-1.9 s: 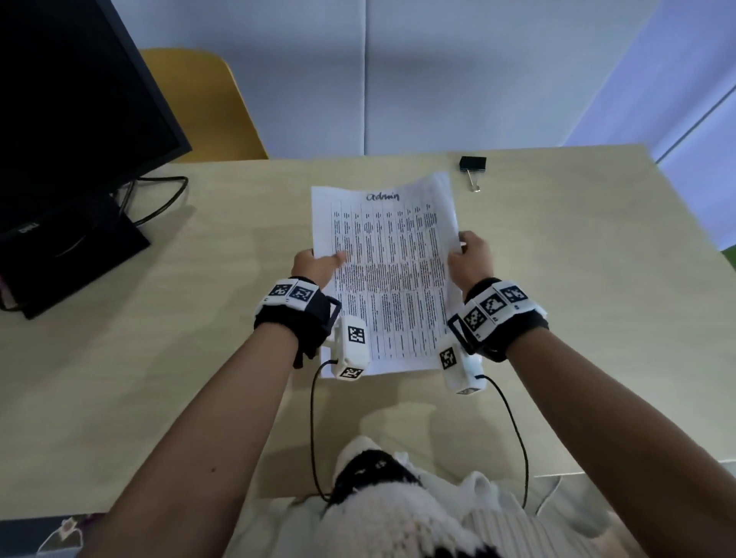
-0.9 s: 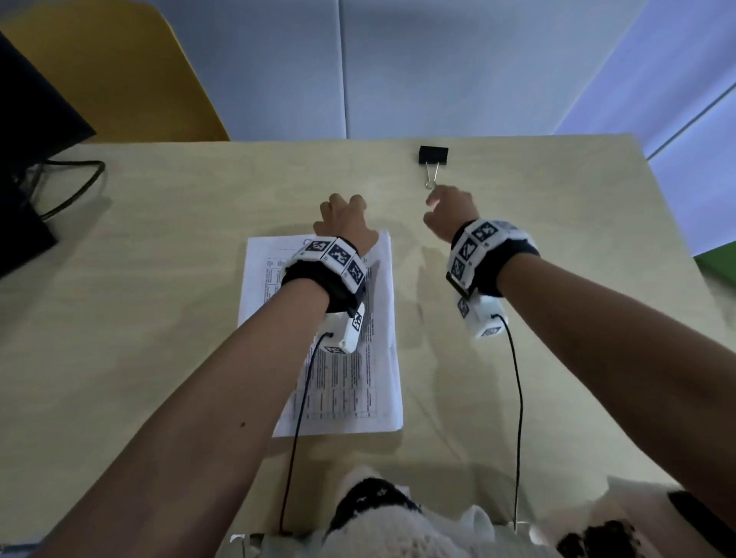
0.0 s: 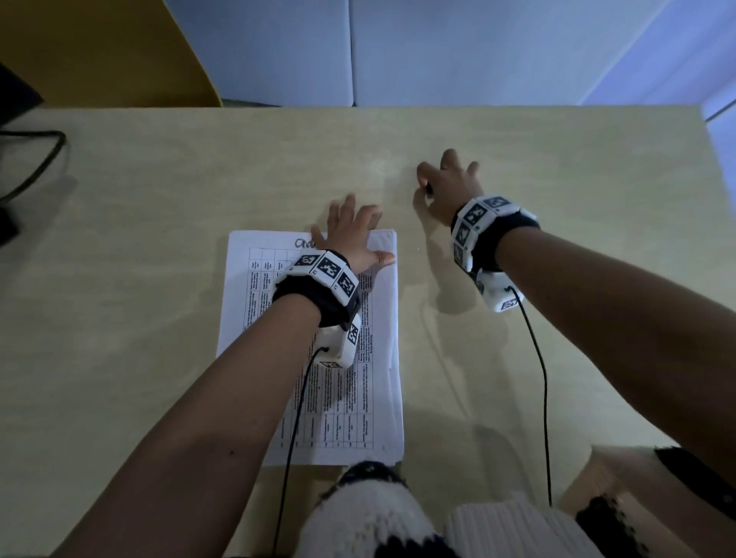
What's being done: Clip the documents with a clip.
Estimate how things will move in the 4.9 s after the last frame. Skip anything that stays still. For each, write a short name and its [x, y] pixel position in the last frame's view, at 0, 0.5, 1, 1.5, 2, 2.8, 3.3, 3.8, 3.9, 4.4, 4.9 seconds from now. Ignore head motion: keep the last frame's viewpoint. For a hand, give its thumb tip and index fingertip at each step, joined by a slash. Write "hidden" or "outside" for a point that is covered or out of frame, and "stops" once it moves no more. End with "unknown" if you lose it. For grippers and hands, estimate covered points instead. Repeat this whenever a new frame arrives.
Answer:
black binder clip: [429, 189] [387, 248] [338, 280] [299, 281] [291, 301] [359, 301] [308, 292] [284, 299] [277, 293] [293, 241] [297, 240]
left hand: [388, 255]/[377, 212] [394, 219]/[395, 232] [338, 255]/[343, 263] [291, 238]/[310, 271] [287, 259]/[305, 289] [326, 325]/[346, 322] [280, 267]/[305, 278] [266, 292]/[277, 263] [261, 286]/[275, 262] [251, 278]/[231, 270] [259, 265]/[230, 270]
right hand: [432, 192]/[424, 186] [391, 261]/[395, 196] [345, 295]/[349, 292] [330, 328]/[319, 315] [318, 348]/[315, 350] [393, 272]/[395, 295] [344, 269]/[342, 293] [273, 276]/[276, 258] [263, 278]/[270, 264] [311, 228]/[305, 240] [317, 227]/[308, 236]

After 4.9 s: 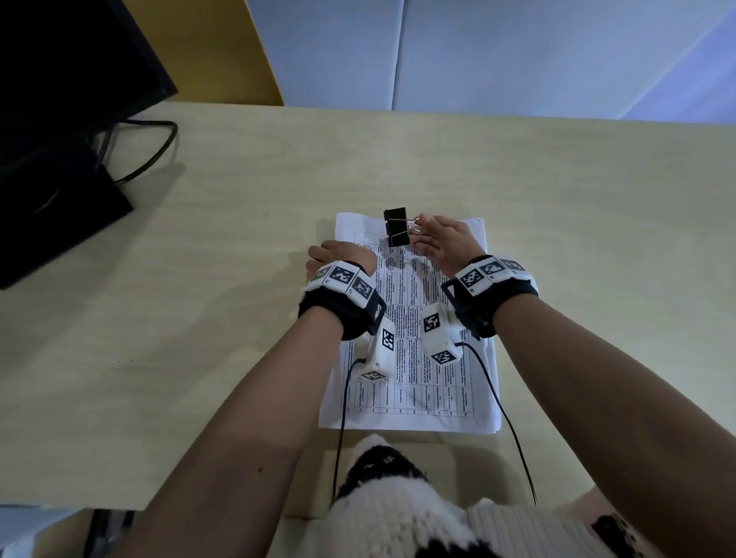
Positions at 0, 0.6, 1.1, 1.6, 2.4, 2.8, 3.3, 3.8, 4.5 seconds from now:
black binder clip: [397, 227] [381, 238] [382, 214] [378, 199] [359, 221] [359, 223] [357, 223] [354, 223] [370, 218]
left hand: [359, 249]/[327, 254] [352, 240]/[354, 244] [350, 242]/[352, 242] [354, 239]/[352, 227] [355, 235]/[348, 236] [360, 237]/[352, 233] [360, 233]/[356, 233] [339, 233]/[349, 242] [389, 225]/[381, 204]
right hand: [421, 215]/[414, 222] [399, 222]/[399, 226] [386, 190]/[383, 187] [379, 171]/[373, 169] [355, 196]/[354, 194] [354, 197]/[352, 195] [356, 193]/[354, 192] [361, 272]/[357, 276] [405, 227]/[403, 225]

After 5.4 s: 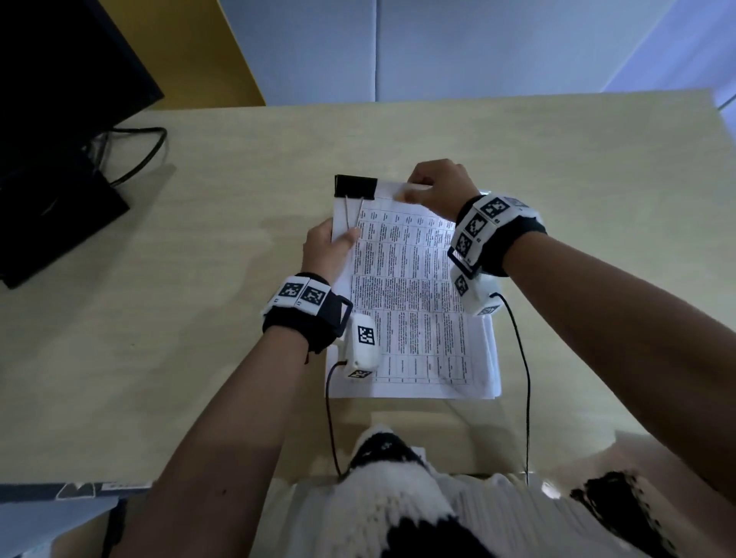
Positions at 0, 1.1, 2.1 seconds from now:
stack of printed documents: [412, 285] [282, 273] [117, 364]
black binder clip: [355, 188] [199, 192] [43, 284]
left hand: [357, 228]/[358, 223] [221, 269]/[208, 260] [61, 370]/[19, 354]
right hand: [394, 191]/[408, 194] [335, 258]/[340, 254] [169, 383]/[179, 386]

